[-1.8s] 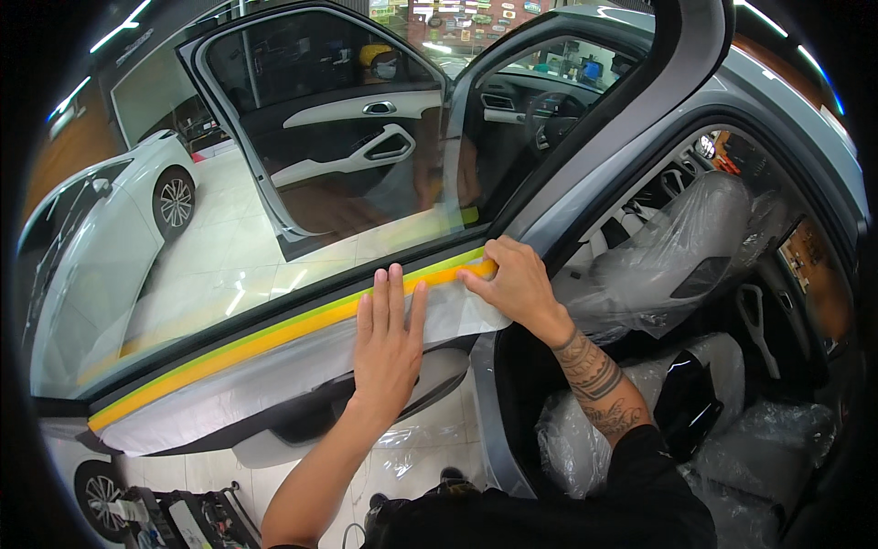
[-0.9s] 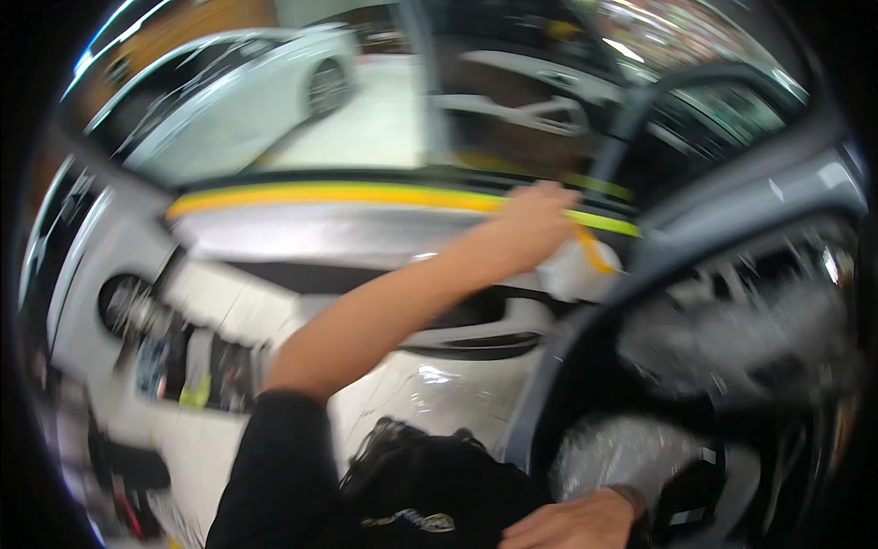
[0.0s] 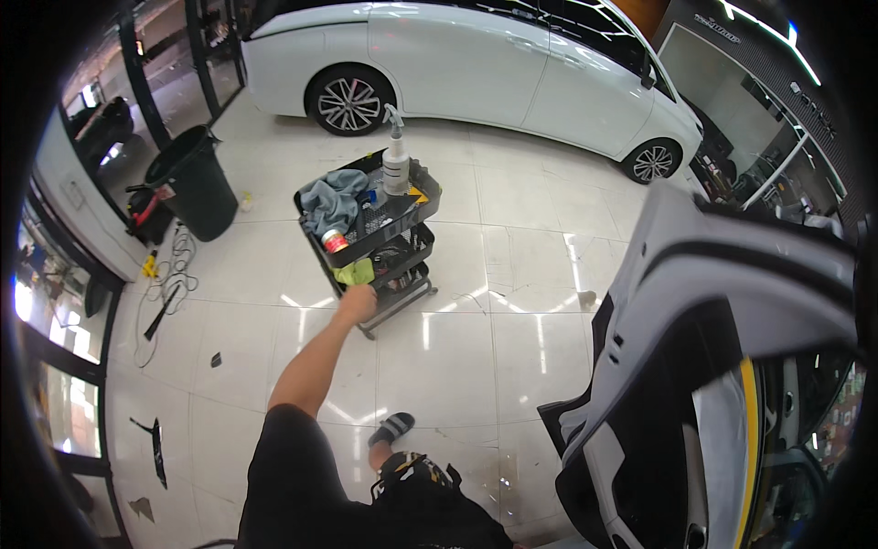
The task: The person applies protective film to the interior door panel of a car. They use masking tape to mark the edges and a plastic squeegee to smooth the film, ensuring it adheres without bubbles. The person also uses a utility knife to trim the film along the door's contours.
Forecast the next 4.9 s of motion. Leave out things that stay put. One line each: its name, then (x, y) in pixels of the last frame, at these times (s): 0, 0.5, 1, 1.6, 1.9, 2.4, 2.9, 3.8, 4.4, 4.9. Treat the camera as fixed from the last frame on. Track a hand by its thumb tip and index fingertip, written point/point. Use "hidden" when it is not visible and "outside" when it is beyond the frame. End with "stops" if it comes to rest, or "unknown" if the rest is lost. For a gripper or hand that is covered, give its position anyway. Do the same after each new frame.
slim metal utility knife: hidden (402, 218) hidden hidden hidden (559, 544) outside outside outside outside
black three-tier rolling tool cart: (370, 236) (372, 231) (368, 268) hidden hidden hidden hidden hidden hidden hidden
left hand: (371, 301)/(369, 300) (360, 264)/(358, 261) (407, 265)/(401, 266) (448, 268)/(444, 262) (445, 240)/(439, 236) outside outside outside outside outside
right hand: (501, 532)/(506, 524) (467, 464)/(472, 463) outside/(465, 548) (422, 548)/outside (437, 545)/(439, 545) outside outside outside outside outside

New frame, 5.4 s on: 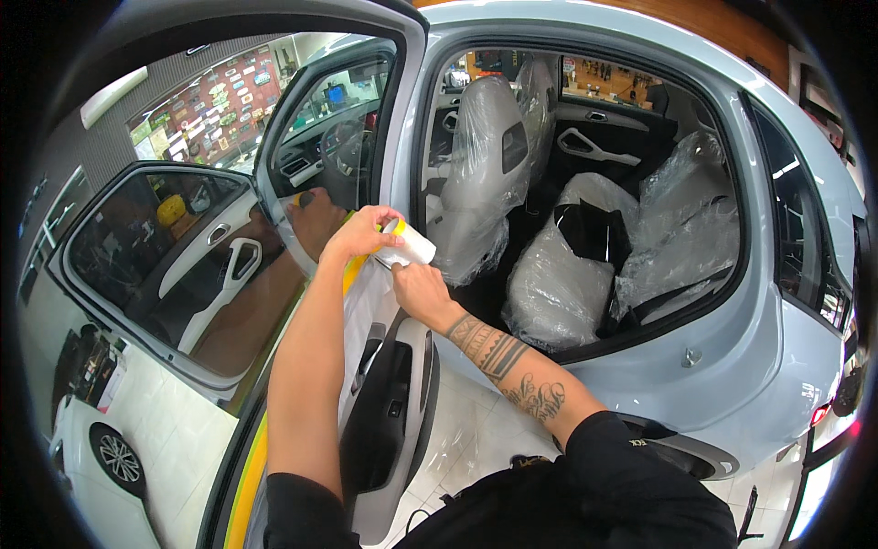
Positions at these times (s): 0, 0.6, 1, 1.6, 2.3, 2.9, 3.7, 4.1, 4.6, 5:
small used masking film roll with yellow tape edge: (413, 243) (414, 241) (413, 238) (414, 233) (416, 233) (418, 233) (422, 238) (431, 227) (463, 253) (451, 266)
slim metal utility knife: (386, 264) (384, 262) (384, 264) (388, 268) (392, 271) (396, 275) (400, 275) (443, 294) (589, 316) (474, 252)
right hand: (401, 280)/(404, 279) (398, 278)/(402, 279) (399, 282)/(403, 281) (402, 285)/(405, 283) (406, 289)/(409, 287) (412, 295)/(415, 291) (417, 298)/(420, 294) (456, 317)/(461, 315) (589, 319)/(588, 350) (449, 282)/(463, 277)

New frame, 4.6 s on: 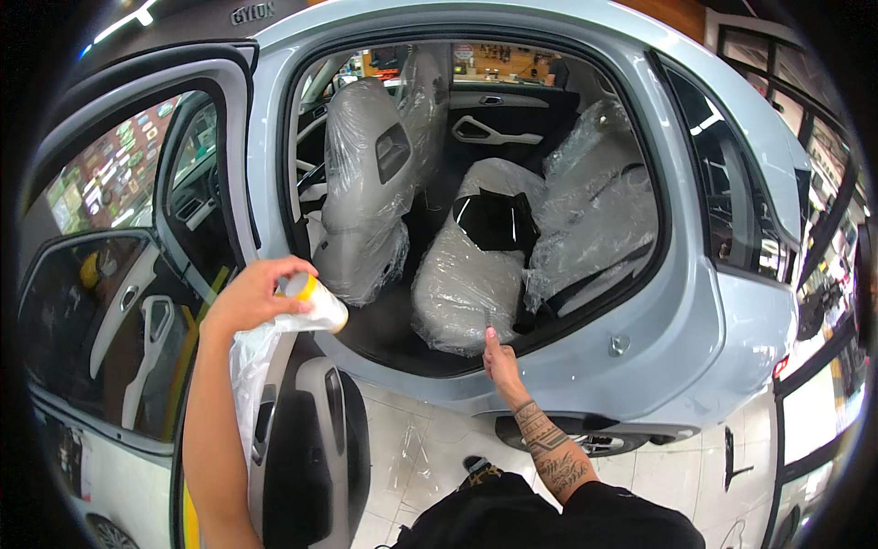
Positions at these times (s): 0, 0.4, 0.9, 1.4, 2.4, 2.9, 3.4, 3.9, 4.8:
small used masking film roll with yellow tape edge: (320, 303) (321, 311) (320, 338) (299, 416) (392, 304) (406, 411) (447, 537) hidden hidden
slim metal utility knife: (490, 327) (345, 288) (370, 298) (302, 386) (403, 296) (408, 408) (418, 524) outside outside
left hand: (308, 308)/(312, 276) (316, 319)/(313, 290) (266, 394)/(227, 352) (257, 373)/(229, 333) (259, 369)/(229, 327) (264, 410)/(213, 383) outside unknown
right hand: (491, 330)/(496, 362) (325, 327)/(339, 317) (342, 308)/(355, 313) (300, 406)/(298, 382) (400, 299)/(405, 298) (400, 398)/(403, 394) (433, 529)/(442, 517) outside outside

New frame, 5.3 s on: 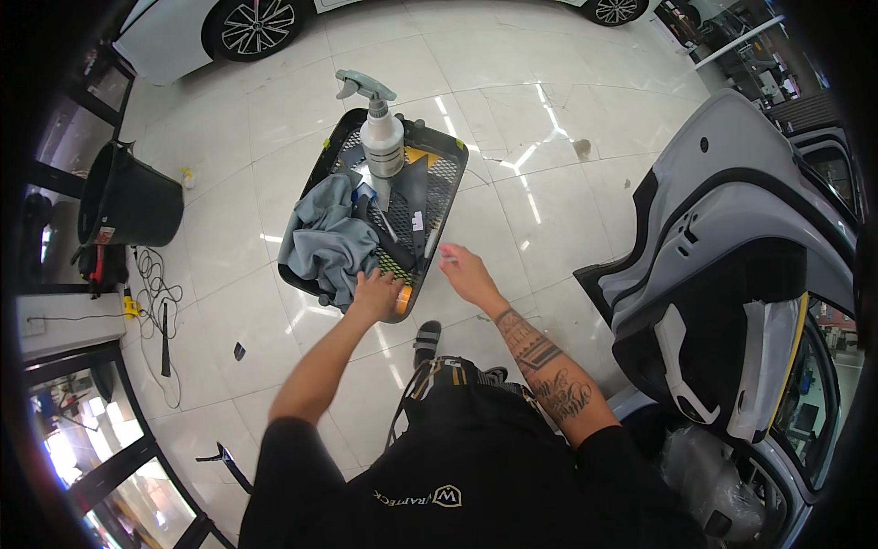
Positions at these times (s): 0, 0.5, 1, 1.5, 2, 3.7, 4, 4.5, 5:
full masking film roll with orange tape edge: (397, 296) (428, 273) (502, 324) (532, 365) (553, 395) (427, 283) (391, 265) (371, 246) (360, 253)
clear plastic wrapper with red label: (397, 296) (428, 273) hidden hidden hidden (424, 283) (432, 259) (400, 282) (359, 254)
left hand: (388, 299)/(396, 280) (443, 305)/(439, 256) (519, 357)/(526, 313) (586, 435)/(595, 411) (558, 406)/(551, 381) (415, 264)/(418, 234) (350, 245)/(394, 223) (319, 230)/(353, 243) (322, 243)/(344, 266)
right hand: (440, 259)/(440, 243) (471, 299)/(467, 271) (489, 351)/(508, 334) (579, 373)/(577, 376) (568, 408)/(563, 408) (458, 243)/(453, 245) (462, 257)/(460, 262) (472, 288)/(470, 296) (369, 294)/(390, 266)

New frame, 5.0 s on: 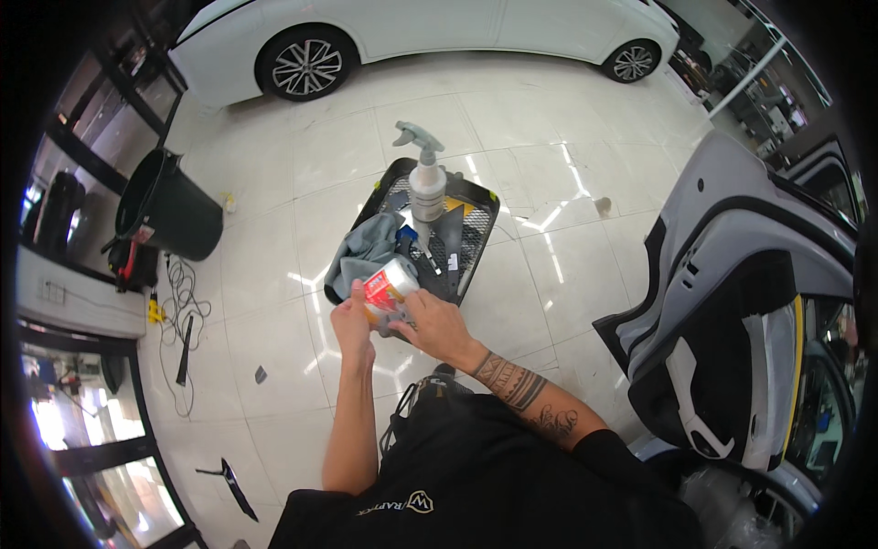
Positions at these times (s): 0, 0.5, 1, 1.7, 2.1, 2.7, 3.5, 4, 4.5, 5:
full masking film roll with orange tape edge: (387, 290) (327, 365) (276, 366) (167, 399) (146, 330) (92, 318) (301, 410) (294, 512) (520, 518) (635, 505)
clear plastic wrapper with red label: (386, 291) (324, 373) (273, 365) (211, 212) (156, 181) hidden hidden hidden hidden hidden
left hand: (353, 279)/(372, 301) (296, 359)/(318, 363) (271, 371)/(285, 372) (155, 406)/(161, 398) (135, 343)/(145, 333) (88, 303)/(89, 361) (312, 406)/(339, 418) (263, 515)/(348, 530) (503, 530)/(564, 484) (648, 512)/(657, 485)
right hand: (394, 325)/(413, 301) (463, 284)/(450, 289) (269, 376)/(274, 369) (207, 201)/(215, 206) (154, 172)/(159, 171) (126, 267)/(123, 271) (194, 401)/(197, 403) (285, 514)/(325, 537) (510, 528)/(536, 532) (635, 512)/(644, 502)

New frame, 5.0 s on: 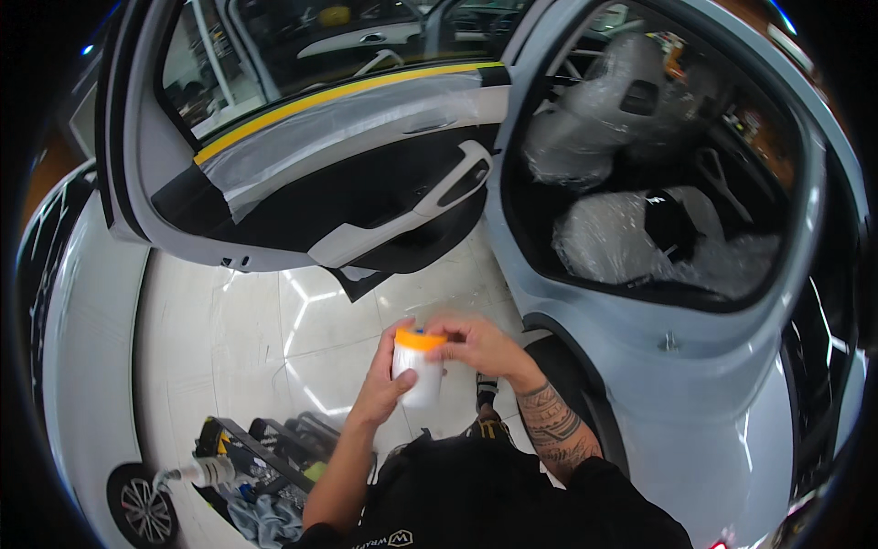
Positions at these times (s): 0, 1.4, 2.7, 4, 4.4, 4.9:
full masking film roll with orange tape edge: (417, 366) (380, 250) (337, 270) (386, 284) (376, 281) (377, 282)
left hand: (409, 364)/(411, 319) (363, 241)/(374, 231) (357, 273)/(316, 260) (382, 284)/(393, 269) (375, 275)/(384, 264) (379, 273)/(388, 262)
right hand: (428, 364)/(420, 347) (553, 158)/(559, 162) (353, 268)/(334, 248) (402, 260)/(387, 250) (395, 256)/(379, 250) (397, 255)/(386, 251)

